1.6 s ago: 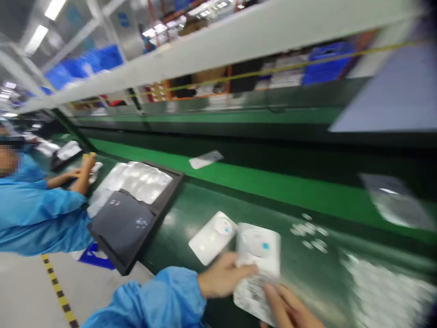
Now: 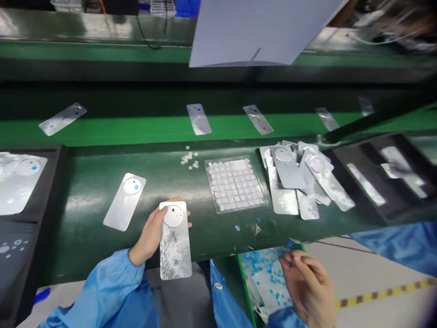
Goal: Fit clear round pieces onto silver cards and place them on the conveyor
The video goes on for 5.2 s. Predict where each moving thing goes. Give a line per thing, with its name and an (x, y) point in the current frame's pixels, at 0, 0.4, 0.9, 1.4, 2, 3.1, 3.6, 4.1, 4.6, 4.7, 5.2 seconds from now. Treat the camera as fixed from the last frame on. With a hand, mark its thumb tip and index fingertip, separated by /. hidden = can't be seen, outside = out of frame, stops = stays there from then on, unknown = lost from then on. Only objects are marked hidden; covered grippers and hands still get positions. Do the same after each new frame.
silver card: (175, 241) (189, 235) (154, 235) (156, 227) (158, 227) (164, 237) (167, 239) (164, 240) (163, 244) stops
left hand: (171, 205)/(177, 198) (185, 208)/(178, 192) (160, 208)/(160, 194) (161, 206)/(160, 192) (161, 207)/(149, 186) (179, 231)/(180, 225) (179, 235)/(186, 233) (180, 237)/(183, 229) (178, 234)/(181, 233) (178, 236)/(182, 232) (178, 238)/(183, 232)
right hand: (284, 253)/(287, 257) (255, 239)/(249, 230) (184, 180)/(180, 177) (178, 269)/(173, 264) (179, 270)/(173, 264) (190, 229)/(187, 237) (184, 231)/(184, 239) (181, 233)/(181, 239) (181, 233)/(180, 239) (181, 233)/(181, 242) (178, 237)/(178, 242)

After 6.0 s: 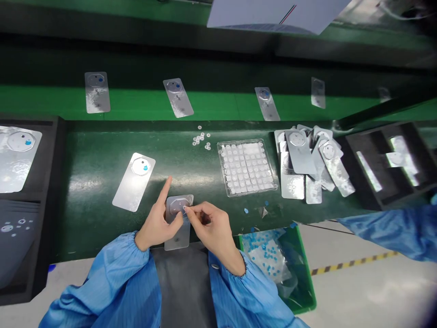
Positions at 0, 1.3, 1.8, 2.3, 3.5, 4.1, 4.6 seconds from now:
silver card: (178, 222) outside stops
silver card: (97, 92) (97, 92) (70, 97) outside (170, 217) (177, 215) (181, 218)
left hand: (183, 212)/(168, 178) (79, 97)/(48, 84) (65, 98)/(53, 94) (7, 55)/(17, 67) (169, 195)/(177, 190) (172, 189)/(179, 185) (185, 193)/(180, 180)

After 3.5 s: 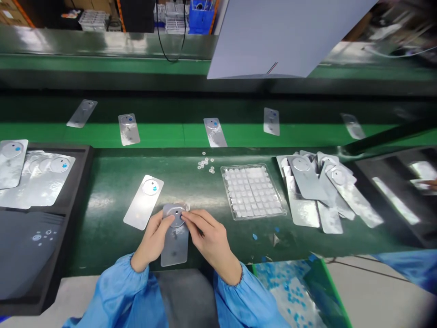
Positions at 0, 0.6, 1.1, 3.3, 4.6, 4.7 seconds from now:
silver card: (175, 235) (181, 234) (184, 235) (185, 215) stops
silver card: (128, 128) (128, 128) (128, 128) (51, 175) (61, 169) (61, 169)
left hand: (175, 213)/(183, 209) (178, 209)/(185, 205) (190, 213)/(187, 201) (70, 177)/(31, 161) (205, 235)/(206, 234) (206, 238)/(207, 235)
right hand: (186, 219)/(178, 214) (253, 233)/(252, 233) (233, 219)/(228, 214) (211, 274)/(200, 273) (205, 233)/(202, 239) (204, 233)/(202, 240)

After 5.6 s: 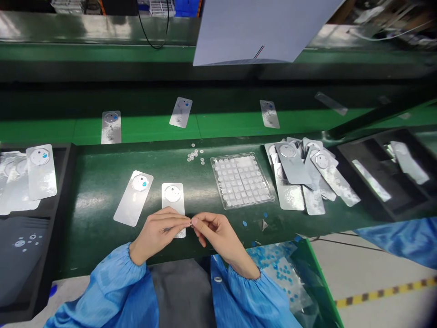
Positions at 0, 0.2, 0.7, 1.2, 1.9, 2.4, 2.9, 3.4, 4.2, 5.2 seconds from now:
silver card: (173, 208) (173, 208) (171, 213) (170, 217) (174, 217) (105, 143) (8, 124) stops
silver card: (111, 127) (111, 127) (111, 127) (111, 127) (111, 127) (111, 127) (25, 107) (169, 217) (174, 229) (192, 219)
clear round piece: (191, 221) (186, 209) (187, 208) (184, 207) hidden hidden hidden hidden hidden hidden
left hand: (187, 227)/(196, 227) (182, 211)/(181, 194) (181, 212)/(179, 192) (184, 215)/(184, 197) (185, 207)/(180, 193) (111, 125)/(97, 114) (73, 105)/(74, 103) (177, 199)/(177, 186) (177, 203)/(185, 199) (209, 198)/(201, 195)
right hand: (191, 220)/(191, 232) (188, 208)/(188, 215) (189, 209)/(187, 212) (187, 208)/(185, 212) (192, 197)/(194, 201) (200, 209)/(196, 208) (194, 205)/(188, 204) (177, 214)/(172, 221) (186, 210)/(178, 209) (279, 241)/(281, 233)

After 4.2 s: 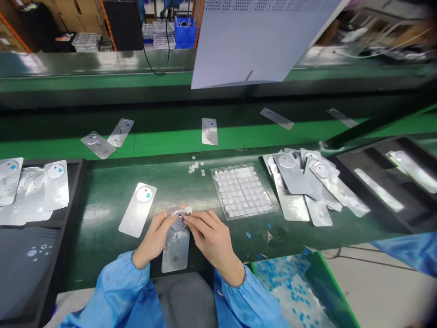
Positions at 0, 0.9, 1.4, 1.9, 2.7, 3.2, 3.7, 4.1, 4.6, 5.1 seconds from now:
silver card: (177, 240) (193, 231) (320, 176) stops
silver card: (121, 132) (121, 132) (121, 132) (88, 116) (175, 230) (184, 239) (182, 238) (182, 235) (343, 179) (343, 179)
silver card: (210, 131) (210, 131) (210, 131) (210, 131) (210, 131) (210, 131) (210, 131) (210, 131) (210, 131) (144, 126)
left hand: (180, 213)/(187, 210) (210, 209)/(203, 206) (115, 144)/(109, 138) (125, 125)/(128, 127) (186, 213)/(186, 206) (186, 217)/(188, 221) (183, 215)/(188, 213) (203, 214)/(199, 213) (245, 131)/(241, 133) (152, 120)/(146, 119)
right hand: (188, 220)/(180, 219) (284, 254)/(287, 246) unknown

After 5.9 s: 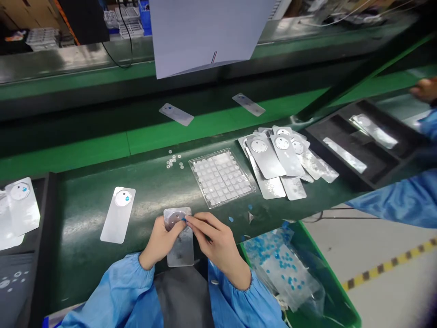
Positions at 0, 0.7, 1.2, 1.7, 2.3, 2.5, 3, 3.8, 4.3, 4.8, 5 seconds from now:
silver card: (179, 237) (179, 242) (172, 231) (175, 226) (184, 234) (183, 235) (184, 232) (185, 232) (174, 227) (165, 223) (173, 226)
left hand: (187, 220)/(184, 226) (174, 219)/(180, 219) (179, 213)/(178, 210) (183, 212)/(179, 202) (187, 219)/(182, 202) (188, 220)/(182, 204) (189, 218)/(181, 205) (190, 217)/(187, 210) unknown
right hand: (192, 225)/(181, 217) (190, 223)/(182, 222) (228, 218)/(222, 215) (199, 283)/(191, 274) (195, 282)/(188, 270) (179, 263)/(179, 249) (191, 276)/(192, 260) unknown

